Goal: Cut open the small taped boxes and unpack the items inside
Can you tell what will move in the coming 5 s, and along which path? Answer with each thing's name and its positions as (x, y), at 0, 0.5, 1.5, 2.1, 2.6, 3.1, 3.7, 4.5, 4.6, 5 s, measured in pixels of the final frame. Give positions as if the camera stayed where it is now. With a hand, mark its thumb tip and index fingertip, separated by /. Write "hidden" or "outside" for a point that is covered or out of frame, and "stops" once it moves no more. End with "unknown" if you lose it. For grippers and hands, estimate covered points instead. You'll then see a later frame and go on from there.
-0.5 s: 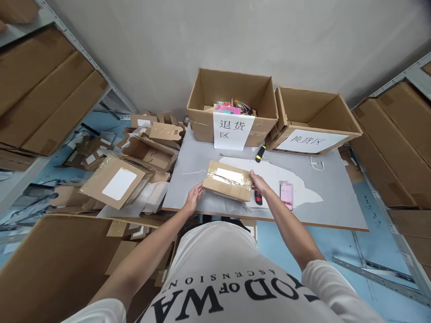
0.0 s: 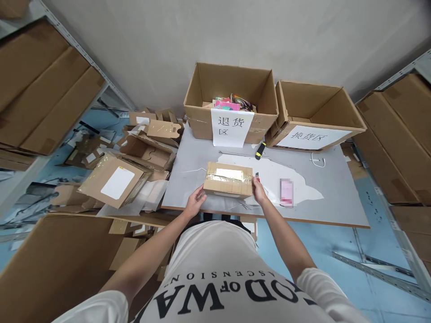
left hand: (206, 196)/(205, 184) (210, 193)/(210, 186) (210, 184)/(210, 179) (207, 184)/(206, 180) (208, 198)/(208, 191) (207, 193)/(209, 190) (208, 179)/(209, 178) (209, 174)/(208, 171) (205, 175)/(206, 172) (211, 188)/(211, 182)
right hand: (254, 177)/(247, 176) (243, 199)/(245, 191) (248, 184)/(246, 192) (249, 186)/(247, 185) (243, 204)/(244, 195) (246, 194)/(246, 198) (251, 181)/(249, 186) (251, 174)/(249, 178) unknown

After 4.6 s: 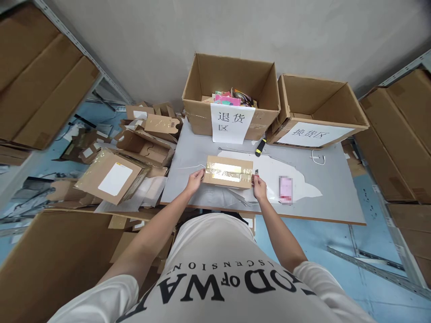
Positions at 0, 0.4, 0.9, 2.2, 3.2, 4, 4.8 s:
red and black utility knife: (256, 181) (256, 181) (256, 181) (256, 181) (256, 181) (260, 180) (268, 164)
left hand: (205, 172)/(205, 169) (210, 185)/(210, 179) (208, 177)/(208, 171) (209, 189)/(209, 185) (211, 176)/(207, 169) (209, 177)/(212, 176) (217, 188)/(219, 179)

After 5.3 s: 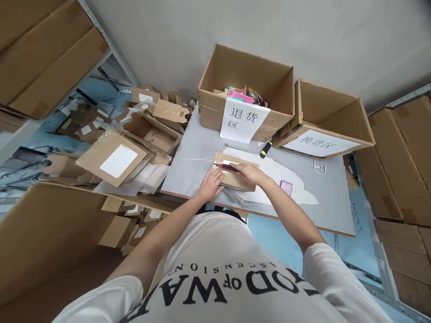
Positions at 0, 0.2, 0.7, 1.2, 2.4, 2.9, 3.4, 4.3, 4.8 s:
red and black utility knife: (231, 167) (227, 167) (223, 166) (242, 172) (290, 188) (284, 189) (279, 186) (275, 198) (277, 203)
right hand: (238, 173)/(229, 164) (238, 171)/(228, 164) (238, 170)/(226, 163) (258, 175)/(243, 170) (289, 195)/(277, 184) (272, 193)/(270, 184) (270, 193)/(268, 184) (270, 207)/(267, 198) (273, 211)/(271, 200)

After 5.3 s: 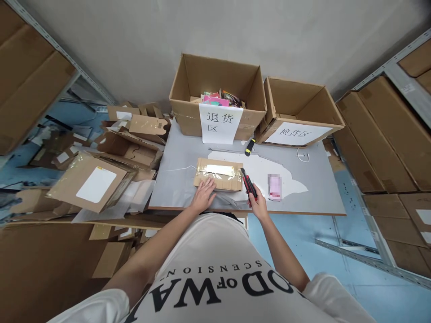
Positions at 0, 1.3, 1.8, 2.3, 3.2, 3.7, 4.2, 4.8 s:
red and black utility knife: (249, 186) (232, 154) (234, 164) (237, 174) (232, 150) (249, 164) (244, 182) (246, 184)
left hand: (215, 194)/(218, 185) (209, 176)/(213, 171) (208, 157)/(214, 160) (204, 165)/(210, 168) (188, 188)/(203, 189) (191, 161)/(195, 161) (203, 173)/(192, 160) (218, 187)/(207, 163)
right hand: (250, 193)/(254, 183) (233, 158)/(233, 158) unknown

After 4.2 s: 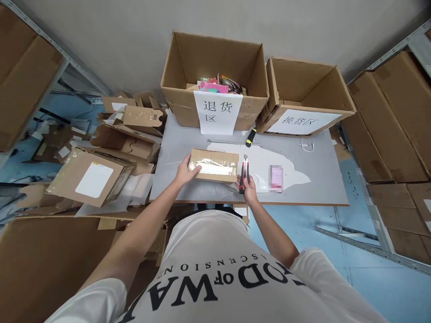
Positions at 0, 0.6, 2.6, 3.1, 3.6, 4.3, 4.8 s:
red and black utility knife: (244, 175) (240, 175) hidden (244, 172) (227, 174) stops
left hand: (201, 167)/(190, 153) (217, 181)/(205, 156) (208, 185)/(206, 170) (212, 189)/(210, 173) (213, 189)/(211, 172) (215, 192)/(211, 173) (215, 195)/(212, 173)

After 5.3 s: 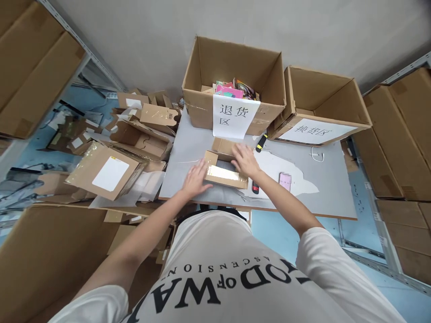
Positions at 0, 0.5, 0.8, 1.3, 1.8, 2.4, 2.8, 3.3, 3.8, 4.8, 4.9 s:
bubble-wrapped item: (226, 166) (226, 166) (226, 166) (226, 166) (226, 166) (226, 166) (226, 166) (226, 166) (226, 166) (226, 166) (220, 174)
left hand: (211, 185)/(209, 163) (201, 178)/(210, 156) (201, 179)/(208, 155) (201, 179)/(207, 155) (203, 166)/(216, 159) (240, 169)/(250, 173) (240, 166)/(249, 169) (234, 169)/(243, 171) (222, 182)/(215, 180) (213, 192)/(201, 163) (213, 193)/(201, 164)
right hand: (232, 161)/(230, 149) (225, 185)/(227, 174) (226, 186)/(227, 181) (229, 188)/(225, 187) (234, 187)/(234, 171) (241, 182)/(234, 173) (241, 182)/(234, 176) (235, 197)/(234, 192) (230, 177)/(231, 178) (238, 181)/(242, 163) (232, 180)/(229, 165)

